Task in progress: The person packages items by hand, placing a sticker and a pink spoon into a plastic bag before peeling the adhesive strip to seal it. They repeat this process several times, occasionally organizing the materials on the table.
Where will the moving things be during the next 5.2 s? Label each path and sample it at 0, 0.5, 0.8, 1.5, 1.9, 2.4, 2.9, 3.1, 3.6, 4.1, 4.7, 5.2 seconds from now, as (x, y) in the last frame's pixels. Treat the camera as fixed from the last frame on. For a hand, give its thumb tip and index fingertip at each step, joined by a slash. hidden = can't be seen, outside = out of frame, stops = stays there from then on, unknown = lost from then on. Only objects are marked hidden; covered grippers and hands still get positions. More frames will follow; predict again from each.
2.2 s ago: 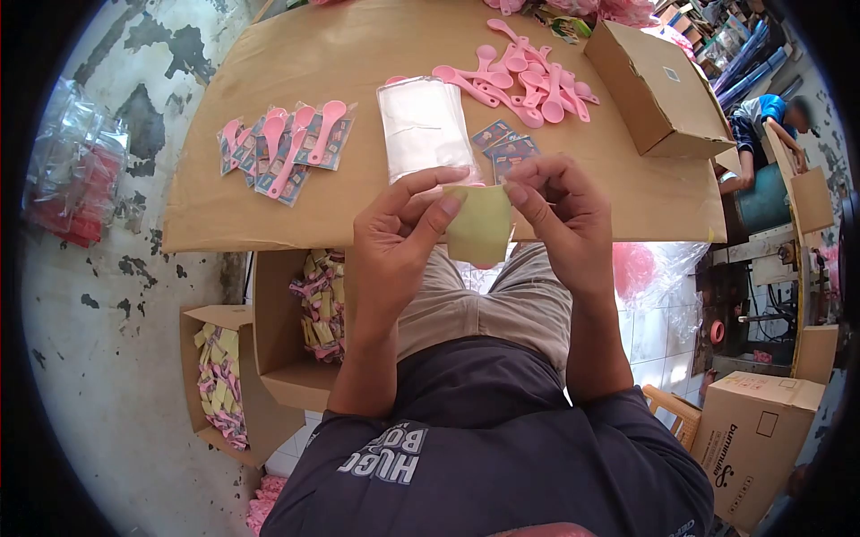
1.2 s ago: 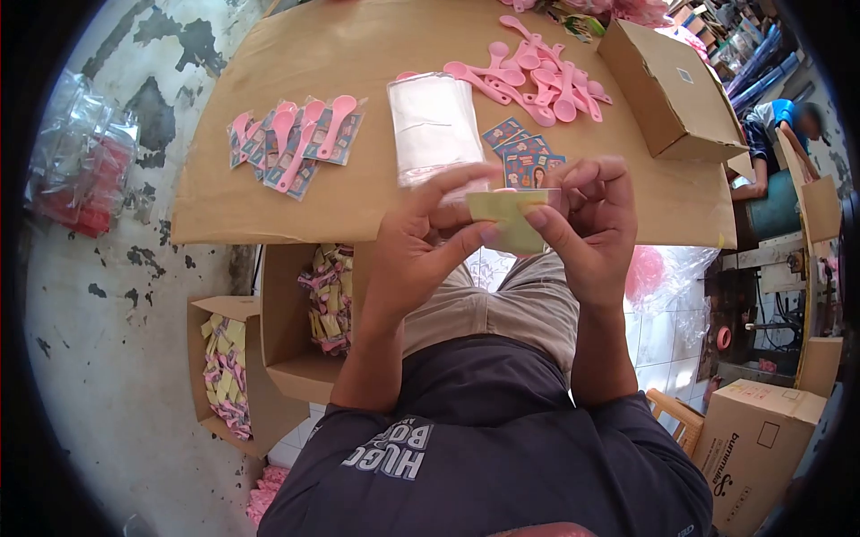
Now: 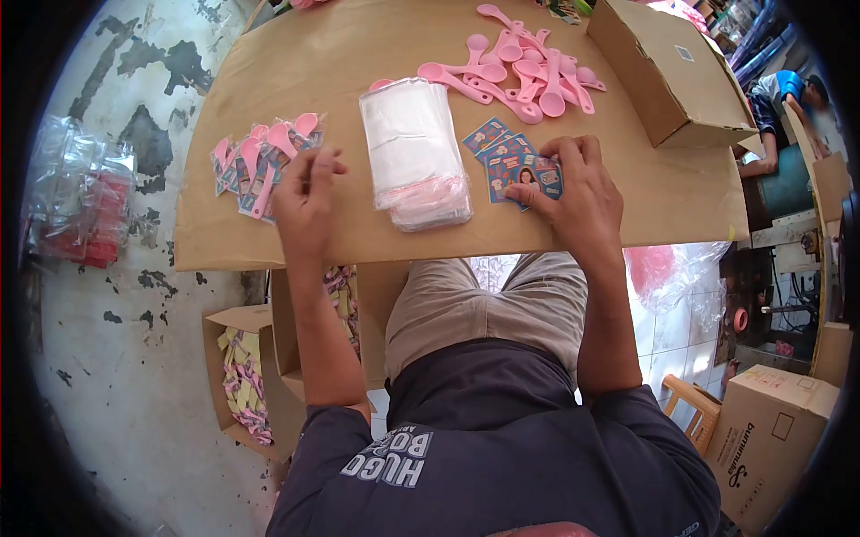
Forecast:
blue sticker card: (540, 176) (538, 162) (543, 159) (491, 242) (519, 278) (551, 245) (522, 251) (506, 236) (460, 188) (429, 224) (400, 204) (354, 211)
clear plastic bag: (410, 138) (403, 142) (332, 137) (358, 223) (435, 258) (492, 222) (502, 245) (490, 224) (448, 178) (437, 230) (405, 210) (371, 222)
left hand: (331, 150)/(333, 148) (375, 144)/(371, 154) (341, 144)/(345, 151) (357, 202)/(371, 187) (436, 249)/(445, 198) (487, 213)/(488, 154) (500, 241)/(511, 188) (478, 223)/(489, 177) (479, 209)/(476, 166) (420, 181)/(418, 102) (385, 168)/(406, 123) (307, 174)/(329, 136)
right hand: (516, 187)/(548, 151) (540, 164)/(561, 172) (553, 162)/(561, 164) (525, 253)/(521, 243) (555, 303)/(537, 289) (581, 266)/(564, 253) (567, 276)/(556, 256) (558, 267)/(553, 255) (515, 200)/(502, 192) (466, 210)/(488, 217) (461, 225)/(497, 186) (589, 104)/(595, 73)

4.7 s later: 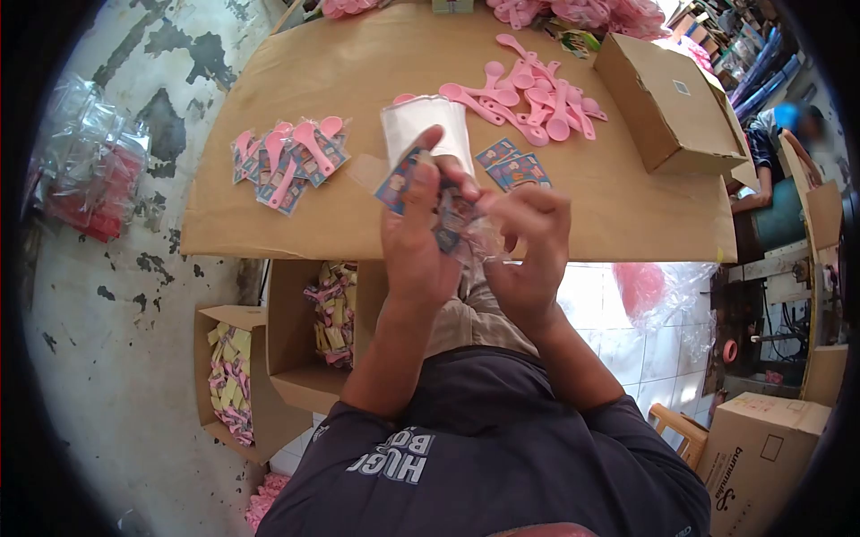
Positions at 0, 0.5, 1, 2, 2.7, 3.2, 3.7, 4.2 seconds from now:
blue sticker card: (423, 199) (381, 202) (346, 186) (452, 212) (510, 225) (496, 247) (506, 262) (487, 250)
clear plastic bag: (427, 204) (396, 211) (362, 190) (458, 217) (545, 242) (500, 233) (508, 251) (491, 247)
pink plastic spoon: hidden (586, 118) (611, 135) (442, 196) (511, 220) (484, 287) hidden hidden
left hand: (418, 162)/(436, 129) (346, 160)/(367, 131) (289, 168)/(316, 125) (431, 175)/(457, 147) (430, 166)/(476, 148) (504, 216)/(496, 176) (507, 244)/(506, 176) (491, 223)/(491, 197)
right hand: (475, 223)/(511, 189) (591, 130)/(598, 103) (635, 157)/(635, 152) (502, 241)/(523, 207) (536, 244)/(541, 216) (546, 198)/(570, 163) (536, 185)/(541, 167) (656, 182)/(662, 179)

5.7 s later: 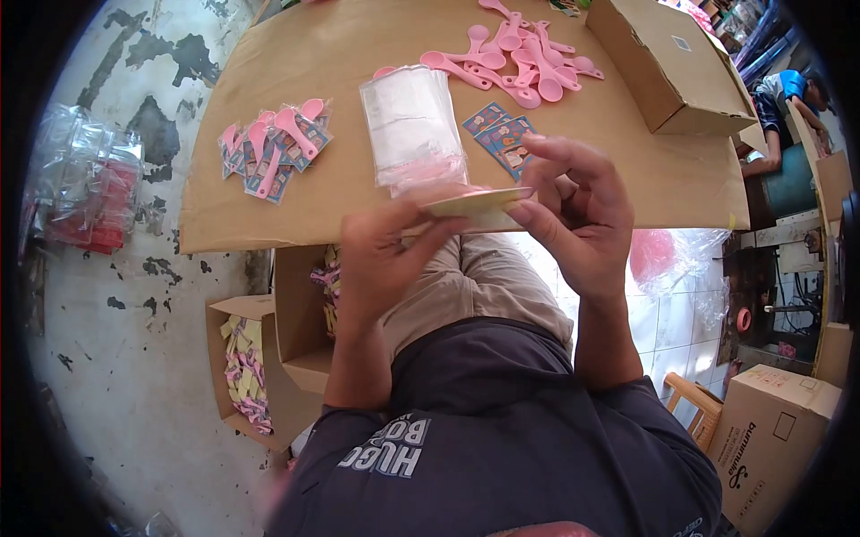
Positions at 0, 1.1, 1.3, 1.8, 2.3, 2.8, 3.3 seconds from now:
bunch of packaged pink spoons: (277, 148) (252, 148) (240, 152) (248, 189) (233, 274) (325, 291) (325, 291)
left hand: (458, 220)/(462, 180) (290, 121)/(247, 93) (265, 125)/(234, 101) (267, 172)/(246, 134) (250, 282)/(232, 243) (220, 258)/(209, 235) (225, 142)/(210, 123)
right hand: (514, 207)/(529, 142) (580, 150)/(572, 151) (581, 153)/(573, 155) (581, 152)/(572, 154) (581, 155)/(572, 156) stops

